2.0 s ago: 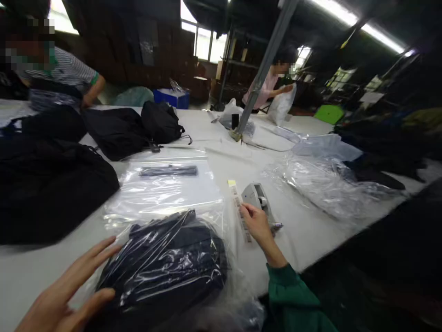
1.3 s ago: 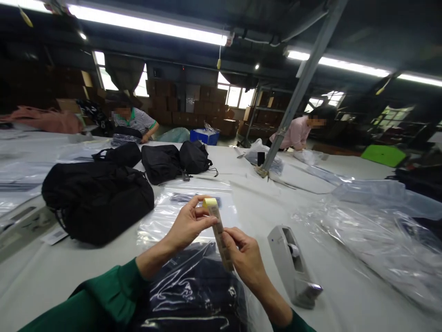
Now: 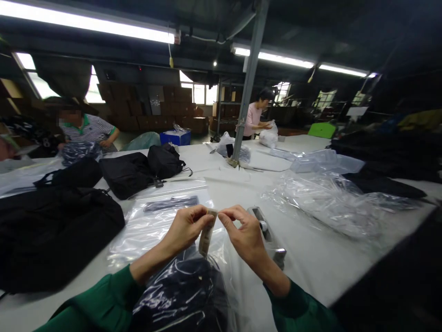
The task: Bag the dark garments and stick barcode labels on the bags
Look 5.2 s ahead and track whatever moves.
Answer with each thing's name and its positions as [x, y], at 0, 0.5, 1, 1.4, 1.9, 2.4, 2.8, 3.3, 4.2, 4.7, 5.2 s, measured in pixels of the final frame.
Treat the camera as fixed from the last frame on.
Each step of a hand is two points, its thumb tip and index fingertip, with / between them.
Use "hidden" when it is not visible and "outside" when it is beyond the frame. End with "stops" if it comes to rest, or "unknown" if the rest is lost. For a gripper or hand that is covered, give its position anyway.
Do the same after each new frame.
barcode label strip with yellow end: [207, 233] [232, 218] [236, 226] [232, 236] [234, 225] stops
small white barcode label: hidden hidden hidden [253, 220] [255, 227] [176, 231] [175, 254] [159, 262] [161, 270] [162, 266] [162, 266]
dark garment packed in clear plastic: [183, 295] [183, 295] [183, 295] [183, 295] [183, 295] [183, 295] [183, 295] [183, 295] [183, 295] [183, 295] [138, 279]
left hand: [214, 214]/[211, 221] [239, 220]/[230, 226] [246, 223]/[241, 228] [244, 221]/[233, 229] [223, 199]/[221, 200] [154, 261]/[166, 245] [141, 310]/[164, 276] [145, 318]/[167, 277] [143, 319]/[165, 274] [131, 307]/[150, 273] [126, 286]/[133, 249]
right hand: [221, 212]/[218, 216] [244, 216]/[243, 214] [253, 217]/[252, 221] [259, 218]/[257, 221] [256, 225]/[254, 227] [177, 225]/[174, 232] [175, 248]/[180, 252] [158, 259]/[167, 258] [164, 271]/[173, 271] [183, 280]/[171, 268] [210, 256]/[208, 240]

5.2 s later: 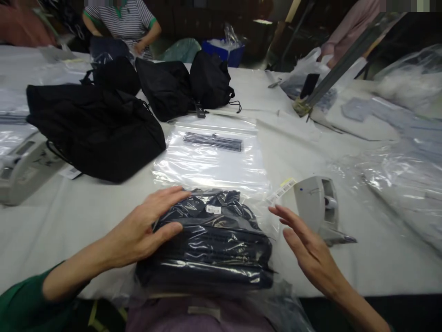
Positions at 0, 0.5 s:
left hand: [182, 225]/[187, 188] [202, 245]/[213, 215]
right hand: [280, 230]/[272, 207] [216, 225]/[204, 215]

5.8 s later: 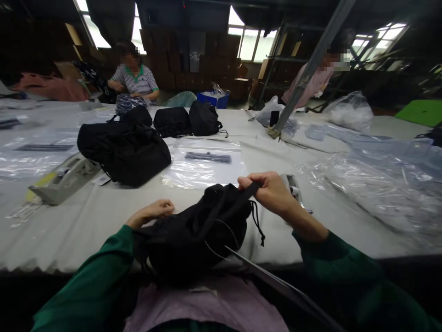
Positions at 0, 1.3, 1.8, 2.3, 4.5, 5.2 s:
black drawstring bag: [197, 235] [198, 207] [206, 184] [199, 166] [209, 209] [209, 211]
left hand: [176, 200]/[174, 202] [177, 180]/[179, 186] [195, 172]/[197, 184] [195, 173]/[198, 169] [190, 199]/[182, 208] [209, 209]/[205, 212]
right hand: [239, 182]/[242, 194] [272, 204]/[247, 208] [205, 190]/[200, 172] [207, 193]/[205, 194] [235, 213]/[233, 218] [218, 210]/[221, 212]

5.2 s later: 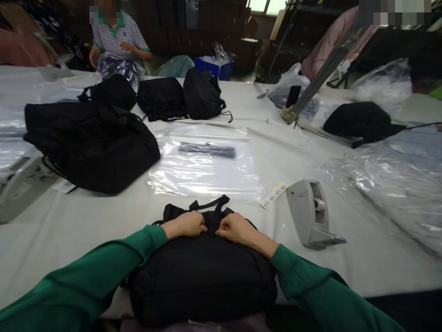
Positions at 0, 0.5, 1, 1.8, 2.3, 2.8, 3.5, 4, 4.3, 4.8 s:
black drawstring bag: [204, 267] [199, 268] [196, 296] [201, 252] [193, 221] stops
clear plastic bag: hidden hidden hidden [208, 167] [206, 165] [205, 167] [204, 168] [205, 166] [208, 164] [206, 176]
left hand: [206, 227]/[202, 231] [206, 226]/[201, 229] [203, 222]/[201, 222] [207, 230]/[203, 231] [200, 179]/[198, 167] [195, 166]/[194, 169] [184, 165]/[184, 166] [159, 158]/[156, 160] [169, 172]/[164, 171] [167, 201]/[167, 203]
right hand: [218, 230]/[221, 234] [213, 198]/[221, 203] [222, 228]/[222, 229] [218, 218]/[223, 224] [219, 179]/[220, 181] [224, 167]/[224, 176] [233, 171]/[229, 173] [255, 176]/[257, 176] [258, 173]/[262, 177] [248, 212]/[249, 213]

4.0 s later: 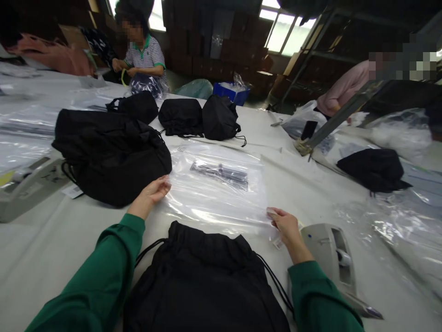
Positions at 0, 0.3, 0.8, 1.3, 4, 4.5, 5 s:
black drawstring bag: [206, 286] [206, 286] [206, 286] [206, 322] hidden [215, 223] [210, 229]
clear plastic bag: [216, 192] [221, 191] [216, 203] [214, 211] hidden [212, 281] [196, 317]
left hand: [170, 176]/[167, 177] [179, 194]/[174, 192] [170, 223]/[170, 226] [171, 230]/[159, 238] unknown
right hand: [267, 210]/[269, 210] [272, 209]/[277, 214] [258, 253]/[259, 254] [265, 246]/[257, 259] unknown

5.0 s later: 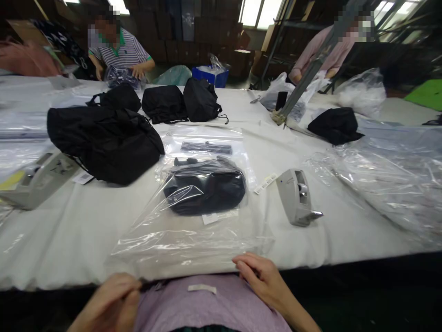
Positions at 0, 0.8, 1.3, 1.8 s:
left hand: [140, 279]/[141, 269] [200, 256]/[203, 262] [200, 255]/[204, 261] unknown
right hand: [242, 265]/[236, 273] [219, 240]/[209, 232] [210, 223]/[205, 215] [256, 243]/[272, 226]

